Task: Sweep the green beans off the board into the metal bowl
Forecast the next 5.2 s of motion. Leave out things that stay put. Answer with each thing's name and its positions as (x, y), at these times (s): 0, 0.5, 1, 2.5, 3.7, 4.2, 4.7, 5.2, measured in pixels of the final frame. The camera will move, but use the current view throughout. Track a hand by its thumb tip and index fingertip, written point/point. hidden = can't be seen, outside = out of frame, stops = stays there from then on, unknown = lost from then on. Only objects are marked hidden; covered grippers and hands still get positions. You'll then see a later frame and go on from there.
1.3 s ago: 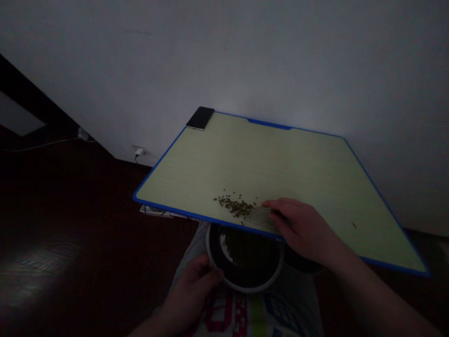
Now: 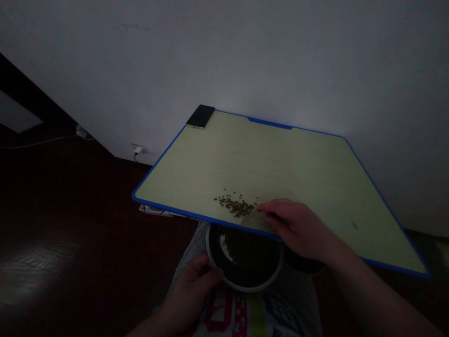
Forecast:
clear plastic protractor: (257, 221) (257, 214) (256, 213) (246, 215) (274, 216) (268, 212) (267, 221) (269, 223)
right hand: (268, 214)/(251, 212) (267, 211)/(251, 208) (267, 210)/(251, 206) (257, 210)/(244, 206) (285, 212)/(270, 206) (278, 208)/(263, 203) (279, 213)/(263, 211) (282, 216)/(266, 214)

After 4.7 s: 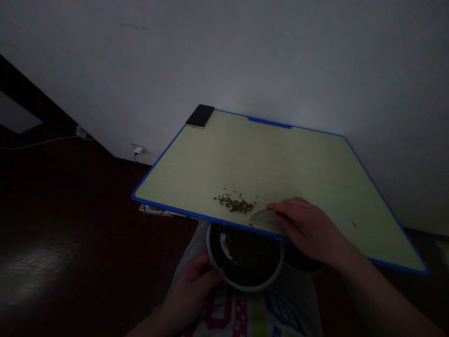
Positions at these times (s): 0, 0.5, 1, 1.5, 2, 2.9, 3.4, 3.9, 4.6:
clear plastic protractor: (267, 220) (269, 222) (275, 209) (271, 202) (269, 198) (268, 213) (274, 204) (269, 203) (283, 216)
right hand: (278, 212)/(262, 210) (281, 215)/(265, 213) (287, 206)/(274, 201) (282, 199)/(269, 193) (279, 195)/(268, 188) (278, 209)/(263, 205) (285, 201)/(272, 195) (279, 198)/(265, 194) (294, 210)/(278, 207)

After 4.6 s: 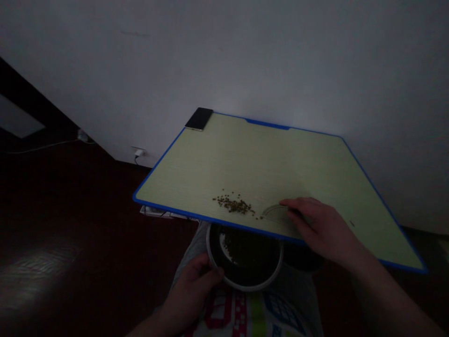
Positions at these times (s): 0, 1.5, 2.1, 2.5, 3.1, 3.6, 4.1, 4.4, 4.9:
clear plastic protractor: (279, 214) (269, 213) (267, 208) (269, 211) (269, 212) (268, 212) (269, 214) (266, 211) (262, 215)
right hand: (289, 209)/(274, 206) (280, 208)/(267, 204) (277, 204)/(263, 199) (279, 207)/(264, 203) (280, 207)/(266, 203) (278, 208)/(265, 203) (280, 211)/(267, 206) (278, 207)/(264, 202) (273, 210)/(259, 206)

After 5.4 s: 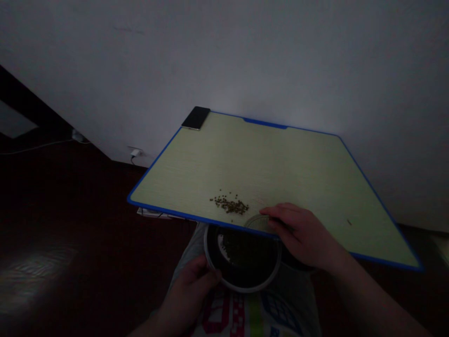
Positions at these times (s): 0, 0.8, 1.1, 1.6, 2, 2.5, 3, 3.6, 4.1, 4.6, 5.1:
clear plastic protractor: (260, 225) (261, 220) (269, 212) (280, 200) (268, 219) (232, 220) (259, 224) (265, 213) (266, 211) (270, 206) (271, 203)
metal bowl: (242, 257) (243, 256) (243, 257) (244, 259) (243, 258) (232, 257) (237, 258) (242, 256) stops
left hand: (226, 269)/(228, 267) (227, 267)/(228, 264) (226, 268)/(228, 265) (228, 270)/(228, 266) (227, 268)/(227, 266) (218, 271)/(219, 267) (221, 270)/(222, 268) (227, 266)/(227, 265) (227, 263)/(228, 261) (229, 263)/(229, 260) (228, 265)/(228, 264)
right hand: (271, 217)/(257, 215) (274, 216)/(259, 211) (280, 210)/(267, 203) (290, 200)/(279, 192) (281, 215)/(266, 209) (242, 214)/(227, 210) (271, 222)/(257, 216) (281, 216)/(268, 207) (280, 214)/(269, 206) (283, 207)/(271, 198) (281, 203)/(269, 196)

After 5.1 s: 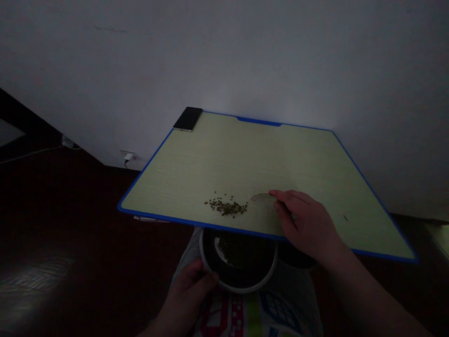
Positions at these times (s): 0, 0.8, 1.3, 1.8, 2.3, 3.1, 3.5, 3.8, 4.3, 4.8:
clear plastic protractor: (266, 203) (260, 206) (259, 206) (263, 213) (262, 211) (262, 209) (263, 200) (254, 199) (261, 209) (264, 215)
right hand: (276, 203)/(264, 196) (270, 201)/(256, 198) (271, 201)/(257, 198) (274, 208)/(259, 205) (275, 208)/(261, 203) (274, 207)/(263, 200) (273, 198)/(262, 191) (264, 194)/(251, 189) (271, 204)/(256, 200) (275, 210)/(261, 207)

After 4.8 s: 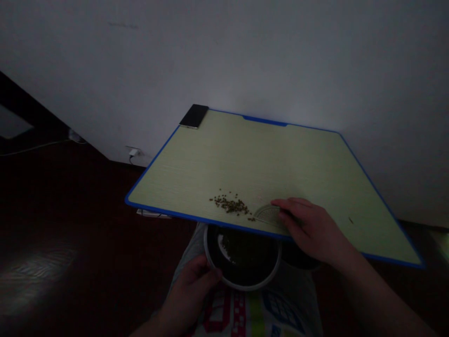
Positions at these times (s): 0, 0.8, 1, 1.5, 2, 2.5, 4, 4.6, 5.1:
clear plastic protractor: (270, 214) (267, 210) (269, 208) (270, 204) (272, 213) (267, 214) (262, 206) (270, 193) (265, 200)
metal bowl: (243, 256) (243, 255) (242, 256) (243, 257) (242, 256) (243, 256) (243, 254) (245, 247) (250, 249)
left hand: (228, 267)/(228, 267) (228, 267)/(228, 266) (227, 268)/(228, 266) (227, 268)/(229, 265) (226, 267)/(228, 264) (227, 268)/(228, 265) (228, 264)/(228, 264) (231, 258)/(230, 259) (230, 263)/(232, 263)
right hand: (282, 210)/(267, 207) (278, 208)/(263, 202) (282, 206)/(268, 201) (282, 200)/(268, 196) (282, 208)/(270, 206) (279, 209)/(264, 205) (273, 204)/(259, 199) (280, 193)/(268, 186) (276, 194)/(261, 192)

